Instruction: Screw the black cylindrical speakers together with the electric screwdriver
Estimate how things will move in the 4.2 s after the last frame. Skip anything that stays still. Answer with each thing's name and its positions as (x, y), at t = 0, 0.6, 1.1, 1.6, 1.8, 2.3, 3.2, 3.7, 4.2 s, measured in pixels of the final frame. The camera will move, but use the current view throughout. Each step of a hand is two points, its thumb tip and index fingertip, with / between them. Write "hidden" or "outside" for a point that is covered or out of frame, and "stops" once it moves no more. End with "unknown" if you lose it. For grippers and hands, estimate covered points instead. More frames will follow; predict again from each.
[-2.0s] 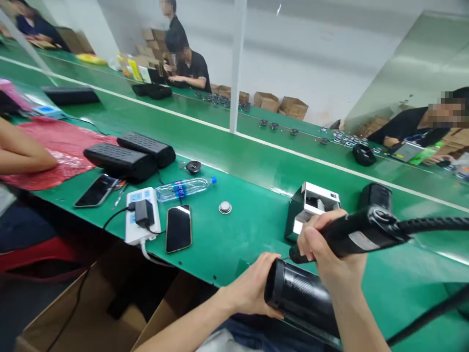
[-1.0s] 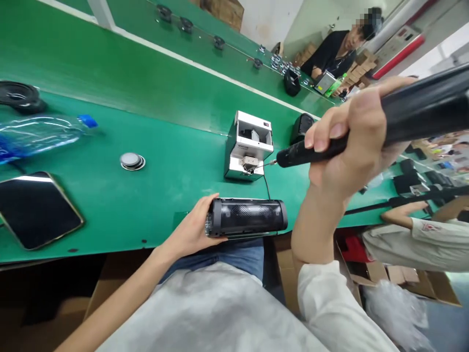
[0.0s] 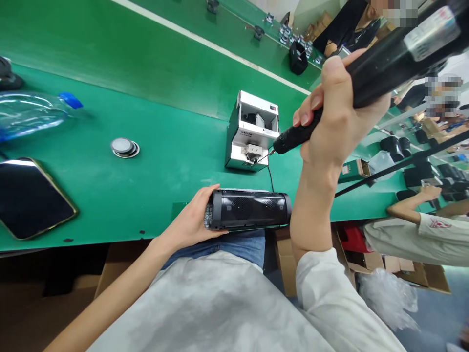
black cylindrical speaker: (248, 210) (251, 211) (231, 200) (255, 215) (249, 210) (249, 211) (244, 212) hidden hidden
black corded electric screwdriver: (363, 83) (345, 141) (343, 140) (341, 138) (340, 138) (376, 71) (403, 152) (359, 167) (361, 167)
left hand: (227, 228)/(221, 186) (226, 229)/(222, 187) (231, 235)/(229, 190) (232, 243)/(225, 193) (228, 231)/(221, 189) (226, 227)/(221, 188) (226, 226)/(220, 188) unknown
right hand: (335, 41)/(333, 78) (349, 91)/(367, 90) unknown

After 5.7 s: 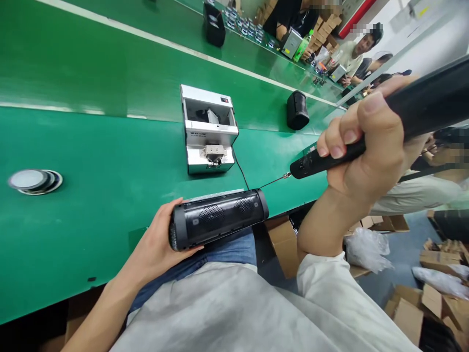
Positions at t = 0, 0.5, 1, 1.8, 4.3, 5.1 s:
black corded electric screwdriver: (388, 122) (331, 149) (334, 153) (294, 33) hidden (300, 44)
right hand: (372, 87)/(382, 95) (297, 140)/(302, 149) (303, 142)/(307, 151) unknown

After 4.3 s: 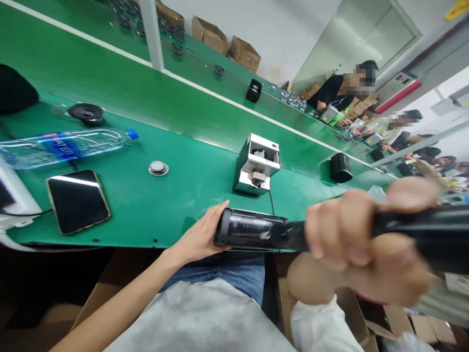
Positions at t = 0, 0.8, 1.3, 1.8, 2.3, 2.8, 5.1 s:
black corded electric screwdriver: (381, 235) (332, 136) (330, 179) (326, 255) (319, 257) (366, 233) (338, 252)
right hand: (354, 239)/(372, 205) (311, 123)/(306, 139) unknown

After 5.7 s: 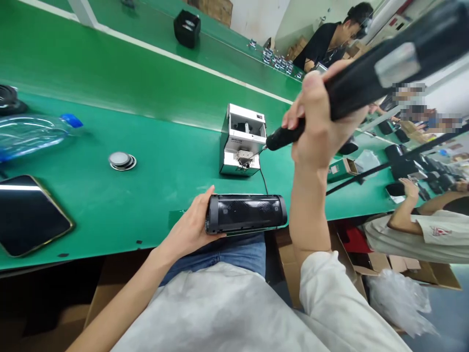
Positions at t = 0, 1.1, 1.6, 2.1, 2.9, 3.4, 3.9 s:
black corded electric screwdriver: (352, 90) hidden hidden (376, 98) (330, 81) (416, 193) (429, 235)

